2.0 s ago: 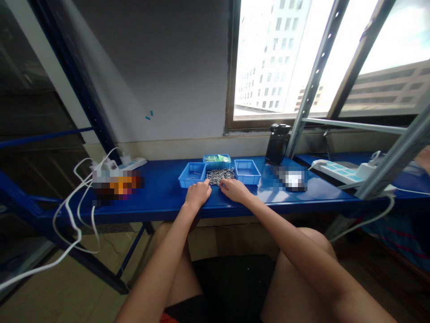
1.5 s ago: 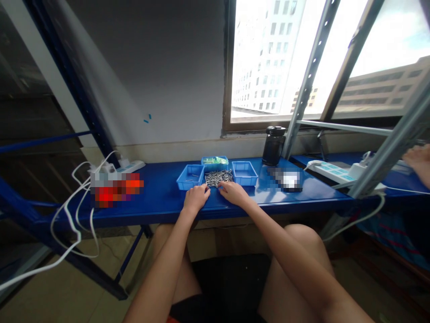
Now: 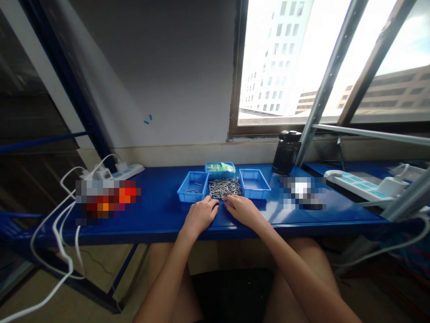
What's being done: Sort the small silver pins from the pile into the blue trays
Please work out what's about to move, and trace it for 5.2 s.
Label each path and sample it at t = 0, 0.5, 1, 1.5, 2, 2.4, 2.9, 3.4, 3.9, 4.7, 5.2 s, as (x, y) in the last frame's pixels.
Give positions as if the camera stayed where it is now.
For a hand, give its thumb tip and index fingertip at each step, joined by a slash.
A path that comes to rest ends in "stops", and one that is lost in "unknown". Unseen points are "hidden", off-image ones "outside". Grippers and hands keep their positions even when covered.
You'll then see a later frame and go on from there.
left hand: (218, 206)/(219, 203) (218, 208)/(221, 210) (217, 209)/(222, 209) (218, 206)/(222, 205) (218, 202)/(220, 201) (222, 213)/(227, 196) (223, 213)/(226, 195) (223, 213)/(227, 195) (223, 211)/(226, 201) (220, 206)/(223, 205) (220, 206)/(223, 206)
right hand: (227, 203)/(224, 202) (227, 204)/(223, 201) (225, 207)/(221, 207) (224, 205)/(223, 206) (225, 202)/(225, 206) stops

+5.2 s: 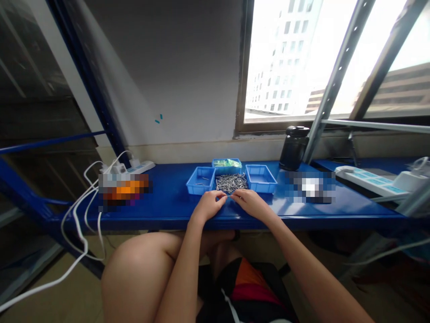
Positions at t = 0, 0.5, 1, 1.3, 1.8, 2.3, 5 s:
right hand: (233, 197)/(233, 202) (233, 197)/(234, 203) (233, 198)/(232, 204) (233, 199)/(232, 204) (234, 197)/(231, 194) (234, 197)/(233, 199) (221, 202)/(211, 200)

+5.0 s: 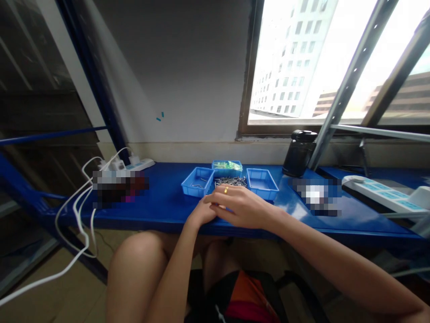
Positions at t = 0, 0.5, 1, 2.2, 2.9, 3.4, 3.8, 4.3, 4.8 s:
small silver pin: hidden (223, 199) (226, 201) (227, 200) (229, 201) (229, 200) (230, 198) (233, 198) (234, 196)
left hand: (223, 204)/(222, 202) (223, 207)/(223, 209) (224, 209)/(224, 210) (224, 203)/(224, 203) (227, 203)/(228, 204) (226, 201)/(226, 205) (227, 202)/(228, 196) (229, 208)/(234, 197) (230, 209)/(234, 194)
right hand: (214, 209)/(202, 206) (229, 198)/(225, 195) (230, 203)/(228, 203) (231, 206)/(229, 208) (233, 203)/(231, 206) (235, 202)/(234, 206) stops

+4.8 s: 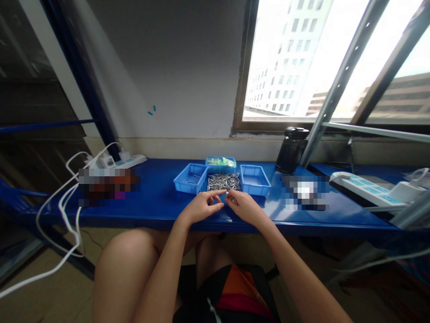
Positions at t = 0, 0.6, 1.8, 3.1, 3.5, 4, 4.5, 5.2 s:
small silver pin: (227, 192) (227, 198) (223, 199) (224, 197) (223, 199) (223, 199) (224, 198) (214, 189)
left hand: (222, 205)/(227, 190) (224, 207)/(228, 199) (219, 201)/(220, 201) (222, 201)/(222, 201) (220, 201)/(220, 200) (221, 200)/(220, 201) (223, 204)/(225, 198) (215, 193)/(216, 193)

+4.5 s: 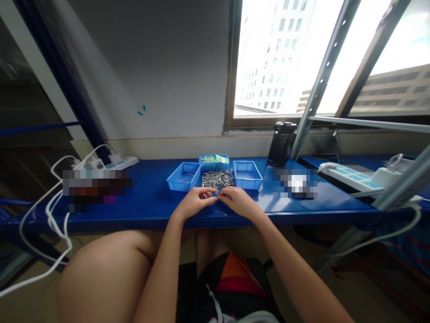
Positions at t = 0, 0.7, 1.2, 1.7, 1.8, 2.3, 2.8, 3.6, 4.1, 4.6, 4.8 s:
small silver pin: (218, 194) (208, 186) (188, 177) hidden hidden hidden hidden hidden hidden hidden hidden
small silver pin: hidden hidden hidden hidden hidden hidden (209, 187) (216, 191) stops
left hand: (217, 199)/(218, 194) (208, 189)/(209, 189) (188, 176)/(186, 179) (208, 185)/(206, 184) (212, 189)/(211, 186) (210, 191)/(211, 189) (209, 191)/(210, 192) (212, 191)/(214, 191) (215, 192)/(216, 193) stops

